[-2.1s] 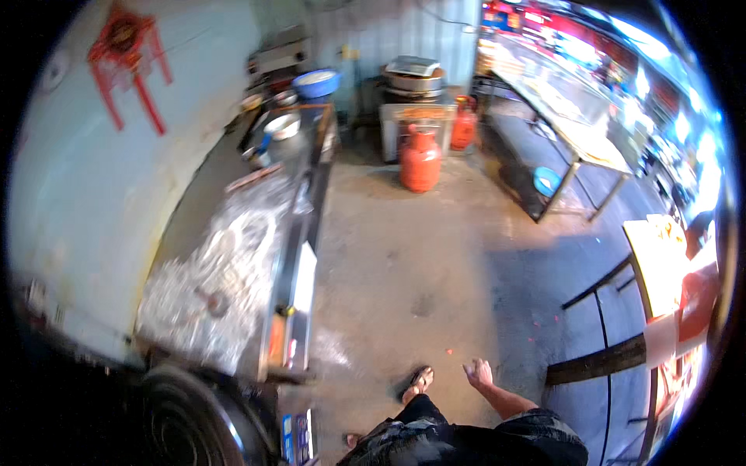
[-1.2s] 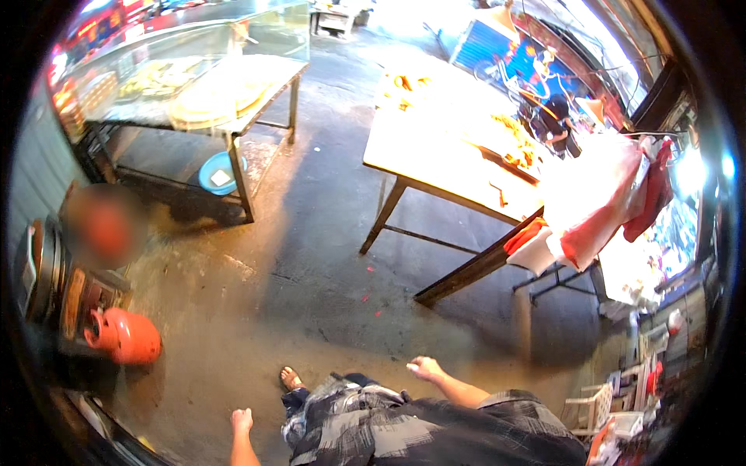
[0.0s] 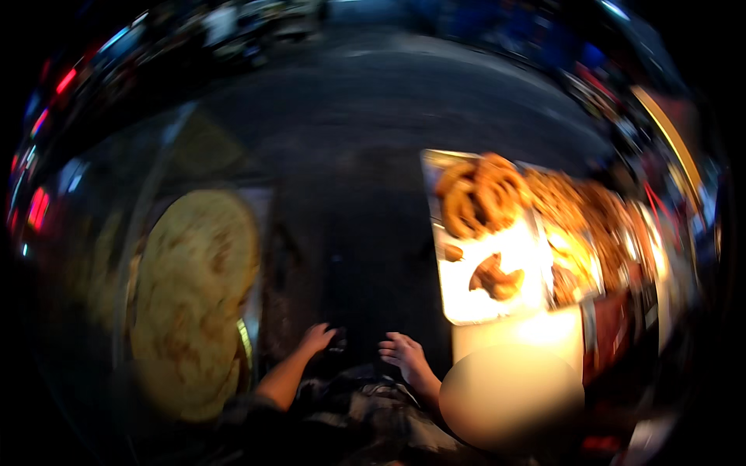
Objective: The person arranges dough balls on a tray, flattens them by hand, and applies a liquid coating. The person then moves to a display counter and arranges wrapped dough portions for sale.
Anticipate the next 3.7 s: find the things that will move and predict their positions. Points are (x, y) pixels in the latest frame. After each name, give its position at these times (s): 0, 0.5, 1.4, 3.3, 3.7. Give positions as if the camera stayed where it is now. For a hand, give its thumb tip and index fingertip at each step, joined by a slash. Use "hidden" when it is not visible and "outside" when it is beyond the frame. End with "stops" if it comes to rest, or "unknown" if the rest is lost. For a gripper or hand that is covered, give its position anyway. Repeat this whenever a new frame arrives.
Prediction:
left hand: (338, 333)/(331, 326) (325, 288)/(318, 289) (235, 453)/(232, 453) (184, 378)/(176, 361) (235, 360)/(229, 346)
right hand: (397, 336)/(389, 336) (364, 238)/(365, 245) (360, 306)/(365, 298) (364, 398)/(365, 396) (352, 395)/(354, 394)

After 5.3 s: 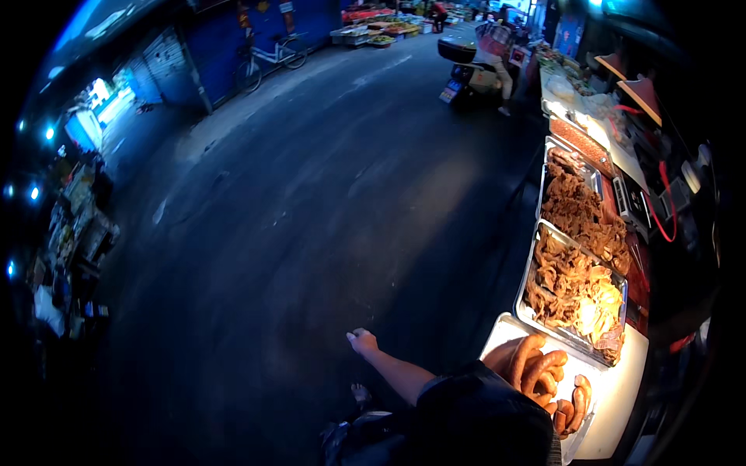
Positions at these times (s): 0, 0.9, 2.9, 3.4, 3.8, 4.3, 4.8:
left hand: (304, 419)/(297, 418) (371, 176)/(369, 177) (477, 100)/(477, 101) (531, 78)/(532, 80) (551, 77)/(554, 78) (564, 86)/(567, 87) (572, 87)/(573, 88)
right hand: (347, 333)/(354, 330) (450, 238)/(450, 245) (537, 97)/(537, 101) (563, 92)/(565, 94) (564, 88)/(564, 90) (559, 78)/(558, 80) (558, 84)/(562, 89)

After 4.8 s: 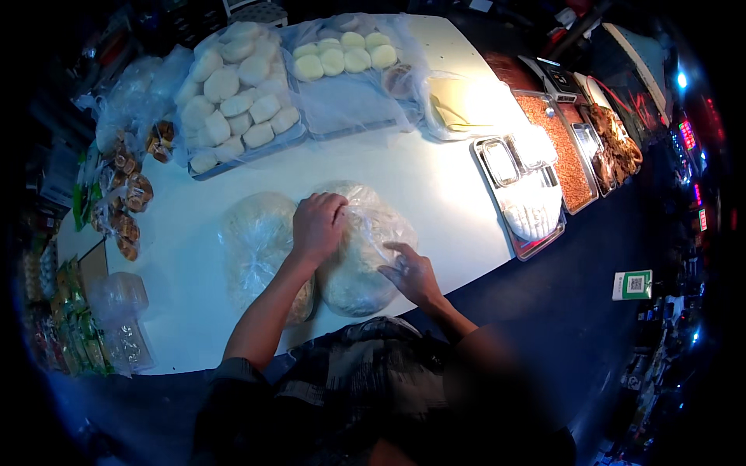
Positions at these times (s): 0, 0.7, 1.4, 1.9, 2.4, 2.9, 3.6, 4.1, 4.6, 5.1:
large clear plastic bag: (361, 248) (357, 248) (367, 262) (376, 247) (366, 242) (383, 242) (384, 230) (392, 220) (396, 222) (402, 212)
round bagged dough portion: hidden hidden hidden (357, 207) (364, 195) (377, 197) (360, 192) (364, 188) (371, 192) (355, 197)
round bagged dough portion: hidden hidden (359, 302) (351, 278) (358, 279) (374, 284) (387, 263) (406, 247) (402, 249) (385, 260)
round bagged dough portion: hidden hidden hidden (389, 219) (419, 193) stops
round bagged dough portion: hidden hidden hidden (438, 221) (440, 243) stops
left hand: (344, 210)/(342, 206) (336, 178)/(325, 194) (338, 201)/(340, 213) (350, 213)/(343, 215) (333, 223)/(327, 223) (366, 228)/(372, 233) (344, 232)/(342, 231) (347, 219)/(344, 227) (344, 203)/(351, 220) (401, 138)/(410, 163)
right hand: (378, 274)/(386, 248) (379, 303)/(390, 291) (398, 289)/(406, 276) (415, 261)/(400, 266) (401, 296)/(400, 291) (408, 273)/(391, 275) (416, 283)/(398, 288) (436, 271)/(396, 280) (400, 282)/(435, 247) (418, 241)/(415, 225)

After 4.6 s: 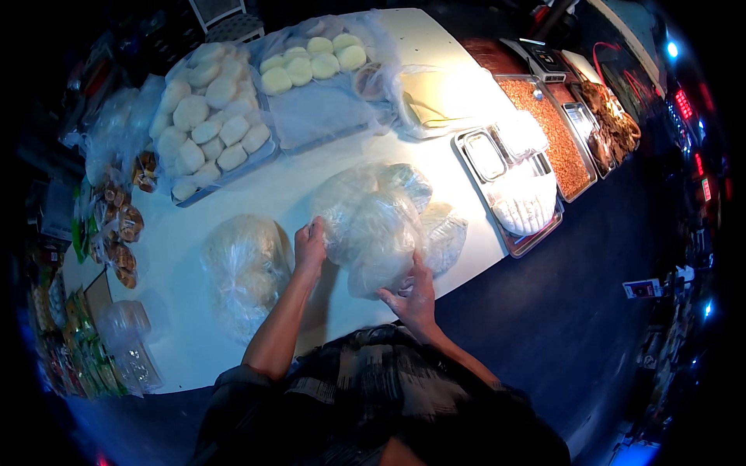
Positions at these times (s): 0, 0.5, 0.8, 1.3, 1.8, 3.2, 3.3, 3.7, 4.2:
large clear plastic bag: (371, 233) (355, 233) (288, 150) (147, 250) (160, 296) stops
large clear plastic bag: (247, 274) (247, 274) (247, 274) (247, 274) (248, 284) (244, 283) (244, 281) (231, 291) (234, 295)
round bagged dough portion: (344, 204) (328, 208) (318, 211) stops
round bagged dough portion: (381, 259) (369, 271) (362, 279) stops
left hand: (319, 217)/(329, 233) (306, 171)/(329, 193) (110, 117)/(147, 88) (129, 308)/(125, 307) (231, 301)/(216, 281) (240, 301)/(233, 294) (242, 293)/(238, 290) (221, 317)/(220, 319) (209, 302)/(204, 286)
right hand: (382, 292)/(415, 254) (394, 252)/(388, 236) (441, 179)/(440, 154) (333, 274)/(336, 256) (272, 293)/(266, 281) (278, 307)/(262, 302) (275, 311)/(258, 306) (266, 309)/(254, 299) (261, 374)/(276, 368)

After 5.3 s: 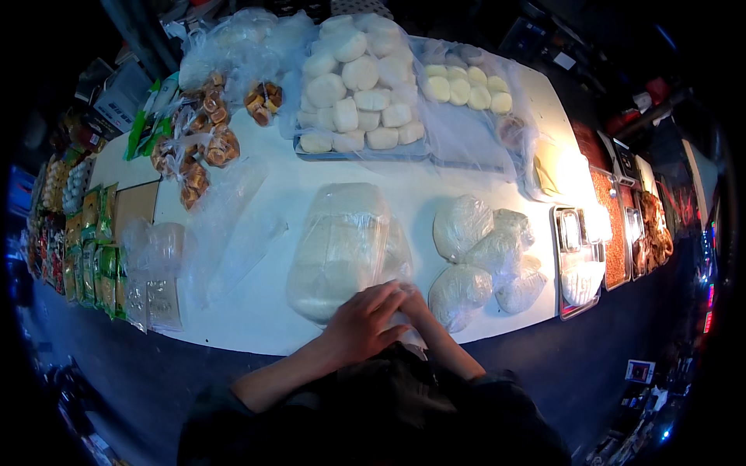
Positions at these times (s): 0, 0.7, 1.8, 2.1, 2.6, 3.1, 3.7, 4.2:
large clear plastic bag: (347, 253) (342, 260) (337, 277) (353, 272) (370, 279) (351, 282) (404, 293) (316, 250)
left hand: (404, 332)/(401, 295) (324, 315)/(308, 290) (325, 303)/(320, 303) (354, 303)/(348, 301) (371, 325)/(371, 320) (395, 313)/(391, 314) (365, 393)/(358, 393) (343, 262)/(311, 217)
right hand: (389, 287)/(385, 287) (354, 185)/(361, 189) (339, 222)/(352, 218) (393, 218)/(401, 221) (482, 208)/(475, 217) (403, 231)/(400, 227) (521, 229)/(525, 207) (332, 251)/(327, 222)

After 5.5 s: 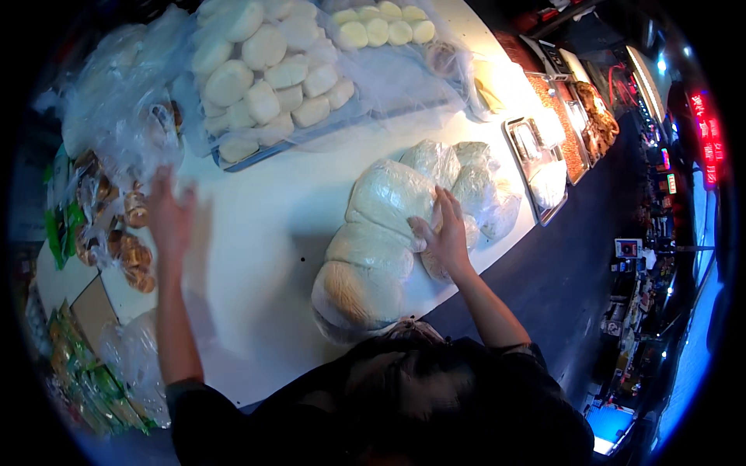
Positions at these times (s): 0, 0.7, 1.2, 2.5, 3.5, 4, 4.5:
oval wrapped dough portion: hidden (286, 295) (268, 303) (240, 313) stops
oval wrapped dough portion: (356, 297) (356, 297) (356, 297) (306, 341) (320, 347) (303, 346) (330, 351)
oval wrapped dough portion: (373, 245) (366, 258) (336, 277) (310, 291) stops
oval wrapped dough portion: (394, 198) (394, 216) (394, 216) (374, 274) stops
left hand: (189, 187)/(170, 167) (295, 334)/(288, 313) (327, 330)/(294, 306) (330, 341)/(312, 330) (321, 342)/(306, 331) (327, 341)/(312, 330) (328, 340)/(312, 331)
right hand: (415, 220)/(439, 190) (391, 286)/(396, 252) (353, 314)/(358, 273) (378, 304)/(375, 267) (366, 304)/(368, 265) (370, 302)/(371, 266) (386, 300)/(389, 269)

